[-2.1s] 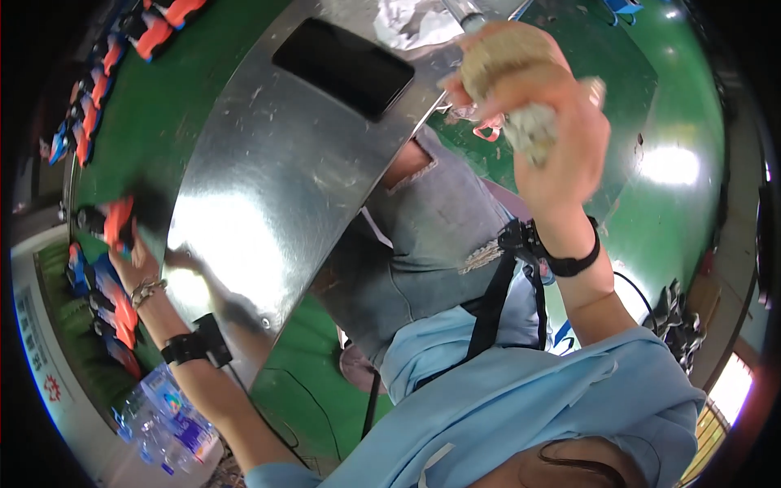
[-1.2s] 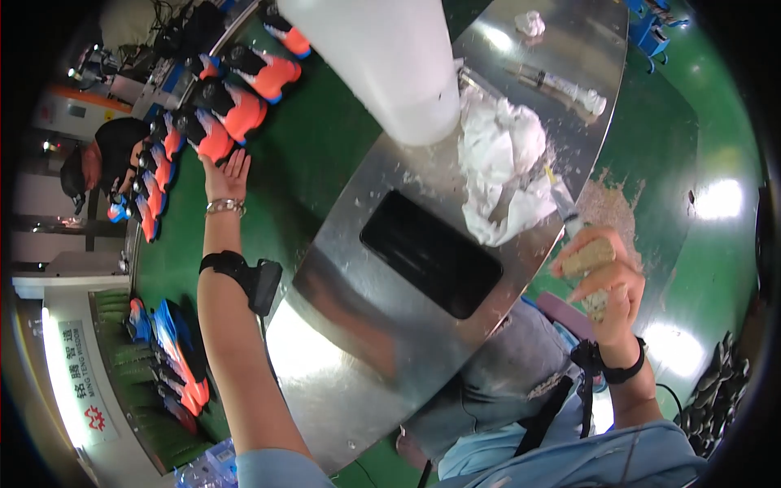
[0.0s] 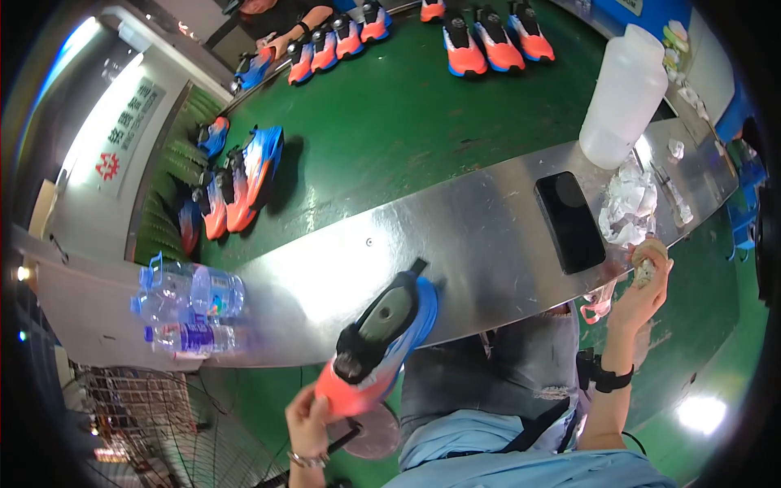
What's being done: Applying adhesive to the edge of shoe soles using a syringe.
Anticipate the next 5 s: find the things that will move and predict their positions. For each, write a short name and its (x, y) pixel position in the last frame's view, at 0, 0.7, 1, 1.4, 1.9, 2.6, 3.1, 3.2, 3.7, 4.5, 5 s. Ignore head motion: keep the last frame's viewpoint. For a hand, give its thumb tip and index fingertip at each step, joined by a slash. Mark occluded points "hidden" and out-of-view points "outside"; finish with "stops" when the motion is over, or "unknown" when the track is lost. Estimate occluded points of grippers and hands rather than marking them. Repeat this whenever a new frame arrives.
adhesive syringe with tan pad: (648, 253) (604, 353) (595, 339) (552, 314) (518, 315) (527, 333) (519, 303) (517, 303) (509, 325) (574, 356) (579, 354)
orange and blue sneaker: (378, 342) (467, 338) (482, 317) (485, 276) (422, 271) (387, 271) (409, 267) (405, 281) (430, 313) (467, 295) (477, 282)
left hand: (322, 397)/(322, 384) (484, 378)/(477, 234) (476, 388)/(492, 233) (447, 302)/(399, 170) (333, 220)/(345, 147) (298, 165)/(316, 159) (325, 240)/(331, 251) (322, 279)/(326, 282) (413, 389)/(419, 361) (506, 337)/(517, 289) (525, 306)/(538, 264)
right hand: (665, 265)/(641, 251) (713, 395)/(674, 394) (711, 357)/(669, 384) (668, 313)/(623, 349) (612, 303)/(549, 328) (602, 326)/(532, 351) (577, 301)/(534, 289) (580, 303)/(535, 290) (570, 316)/(515, 314) (650, 380)/(619, 359) (645, 411)/(599, 383)

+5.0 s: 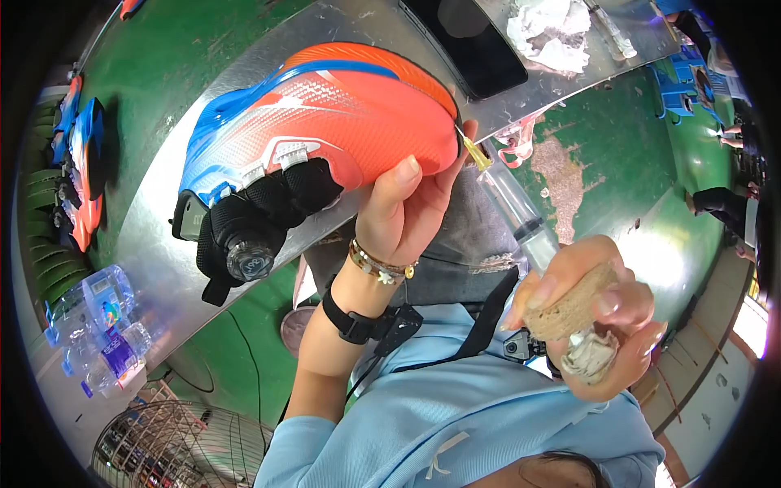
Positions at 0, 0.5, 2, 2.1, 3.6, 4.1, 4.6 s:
adhesive syringe with tan pad: (535, 242) (498, 242) (579, 70) (579, 72) (412, 33) (410, 42) (412, 67)
orange and blue sneaker: (311, 146) (298, 99) (119, 86) stops
left hand: (408, 164)/(420, 96) (361, 79)/(403, 70) (255, 225)/(244, 209) (255, 225)/(246, 210) (440, 224)/(449, 201) (463, 233)/(476, 225) (471, 229)/(474, 222)
right hand: (669, 347)/(593, 308) (608, 380)/(508, 349) (561, 75)/(565, 48) (560, 76)/(565, 48) (384, 49)/(395, 17) (390, 45)/(396, 19) (416, 34)/(409, 14)

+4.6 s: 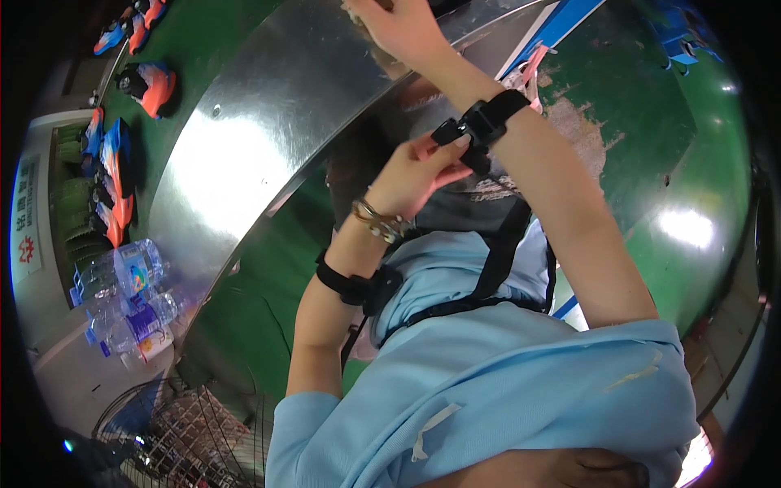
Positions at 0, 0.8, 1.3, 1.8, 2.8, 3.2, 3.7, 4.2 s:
adhesive syringe with tan pad: (364, 10) (365, 10) (360, 10) (354, 10) (274, 50) (284, 54) (330, 16) outside
left hand: (456, 136)/(465, 139) (215, 15)/outside (238, 5)/outside (329, 82)/(308, 71) (461, 306)/(417, 300) (458, 279)/(417, 263) (276, 162)/(277, 144) (232, 273)/(216, 276)
right hand: outside (349, 4)/outside (334, 6)/outside (341, 12)/outside (284, 91)/(266, 74) (291, 94)/(280, 83) (333, 60)/(317, 34) outside

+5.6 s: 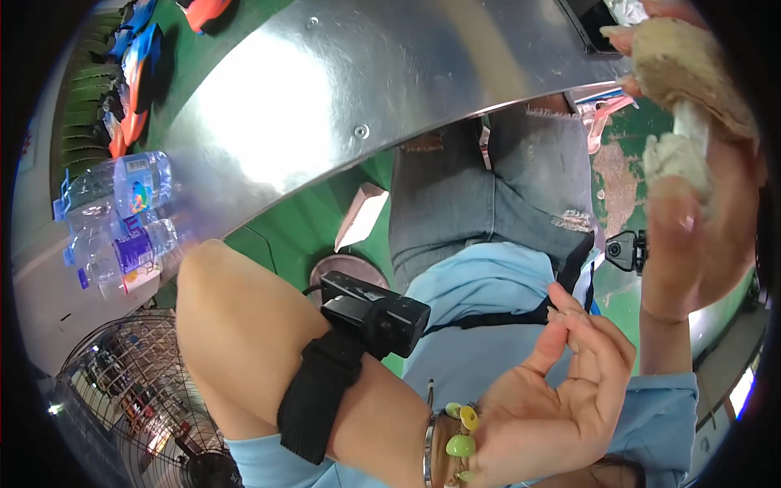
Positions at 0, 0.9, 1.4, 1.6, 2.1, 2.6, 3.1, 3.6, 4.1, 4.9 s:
adhesive syringe with tan pad: (681, 85) (681, 167) (710, 128) (712, 128) outside outside outside outside outside hidden
left hand: (524, 297)/(520, 282) (530, 347)/(545, 329) (511, 320)/(508, 313) (505, 315)/(493, 302) (553, 240)/(568, 200) (643, 258)/(644, 211) (641, 245)/(638, 200) (651, 242)/(655, 181) (654, 228)/(652, 159) (644, 194)/(612, 107)

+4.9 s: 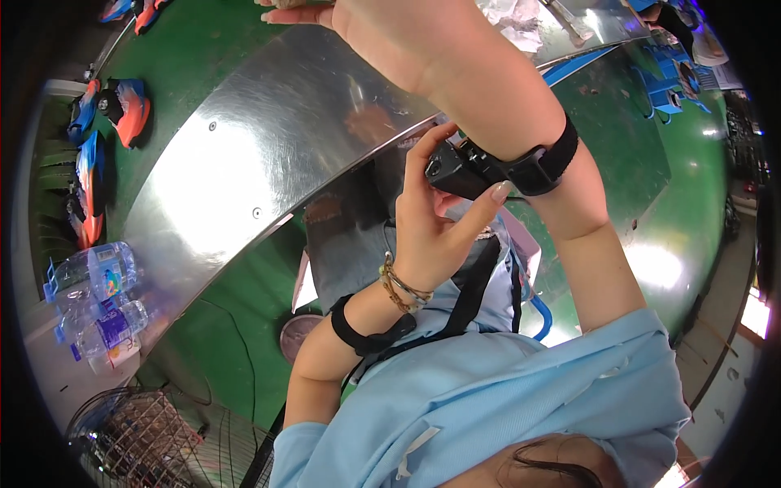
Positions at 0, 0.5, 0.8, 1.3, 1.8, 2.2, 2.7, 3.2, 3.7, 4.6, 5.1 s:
adhesive syringe with tan pad: (283, 4) outside outside (548, 34) (557, 44) (561, 51) (515, 19) (475, 67) (418, 56) (379, 127) (376, 121)
orange and blue sneaker: hidden outside outside outside outside (228, 205) (166, 147) (208, 68) (206, 22) (218, 135) (235, 132)
left hand: (501, 192)/(448, 125) (490, 190)/(435, 125) (446, 200)/(422, 139) (187, 21)/(208, 29) (198, 11)/(206, 15) (212, 293)/(223, 280) (138, 145)/(125, 116) (273, 104)/outside (189, 52)/outside (122, 87)/(134, 70) (169, 106)/(173, 93)
right hand: outside outside outside (579, 53)/(556, 29) (588, 71)/(567, 48) (587, 61)/(568, 36) (698, 110)/(578, 31) unknown

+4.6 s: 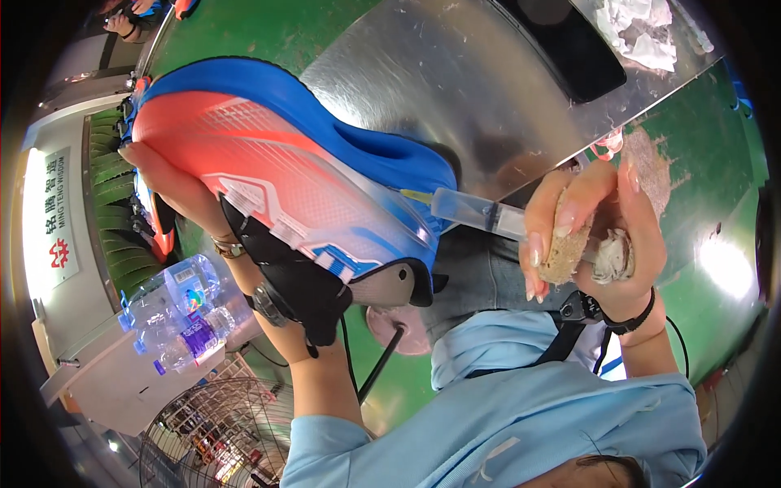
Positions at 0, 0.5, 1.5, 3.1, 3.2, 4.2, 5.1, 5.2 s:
adhesive syringe with tan pad: (519, 224) (514, 209) (494, 266) (622, 301) (619, 292) (680, 227) (697, 104) (698, 103)
orange and blue sneaker: (293, 189) (312, 159) (371, 240) (425, 113) (421, 107) (302, 89) hidden hidden
left hand: (146, 150)/(161, 110) (223, 132)/(225, 112) (366, 325)/(376, 280) (425, 131)/(466, 96) (421, 127)/(468, 99) (296, 91)/(338, 63) outside outside
right hand: (636, 148)/(571, 216) (633, 171)/(537, 218) (580, 260)/(511, 258) (667, 406)/(572, 360) (660, 405)/(566, 359) (720, 334)/(662, 287) (740, 148)/(726, 121) (742, 151)/(728, 123)

